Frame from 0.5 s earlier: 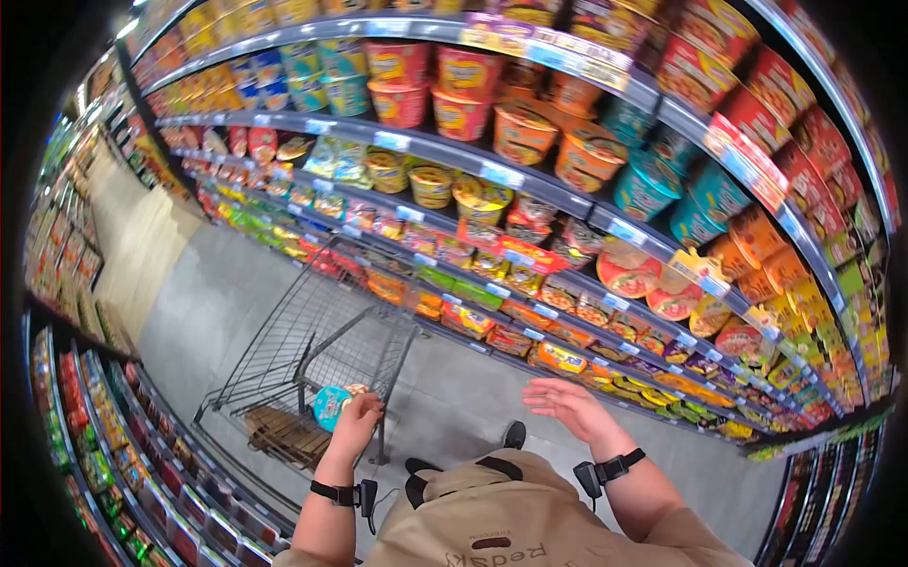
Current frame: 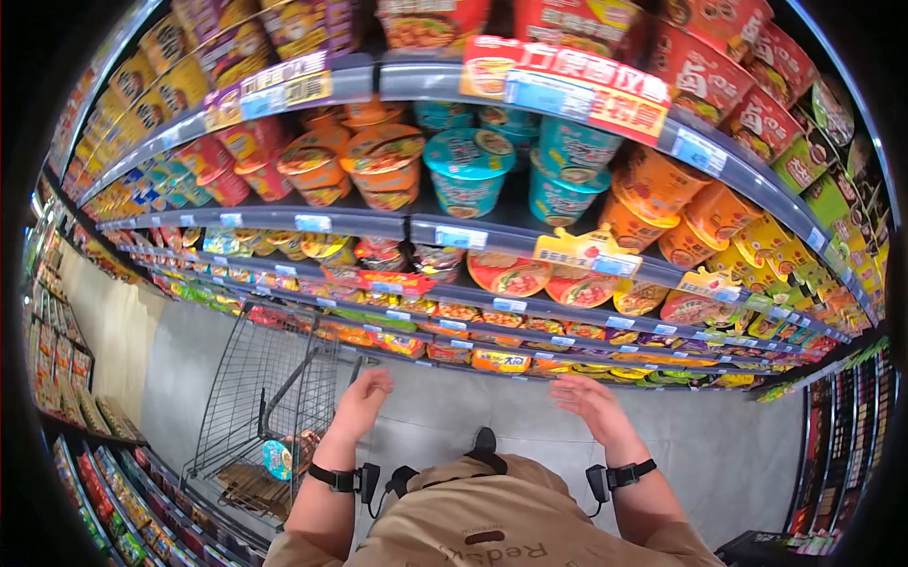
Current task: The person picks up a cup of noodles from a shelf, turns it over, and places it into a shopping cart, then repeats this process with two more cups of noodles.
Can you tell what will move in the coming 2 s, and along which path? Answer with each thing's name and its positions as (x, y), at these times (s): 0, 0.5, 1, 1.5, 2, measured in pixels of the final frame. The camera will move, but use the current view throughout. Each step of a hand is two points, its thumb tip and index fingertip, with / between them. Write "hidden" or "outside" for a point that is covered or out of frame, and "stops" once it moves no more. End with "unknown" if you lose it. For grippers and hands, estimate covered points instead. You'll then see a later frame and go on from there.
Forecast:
teal noodle cup: (467, 170) (467, 170) (467, 170) (471, 181) (495, 237)
left hand: (383, 395)/(387, 374) (409, 309)/(411, 286) (423, 213)/(421, 171) (437, 211)/(441, 173) (447, 301)/(444, 239)
right hand: (579, 391)/(564, 376) (584, 327)/(566, 309) (532, 230)/(526, 187) (531, 224)/(525, 180) (574, 306)/(547, 248)

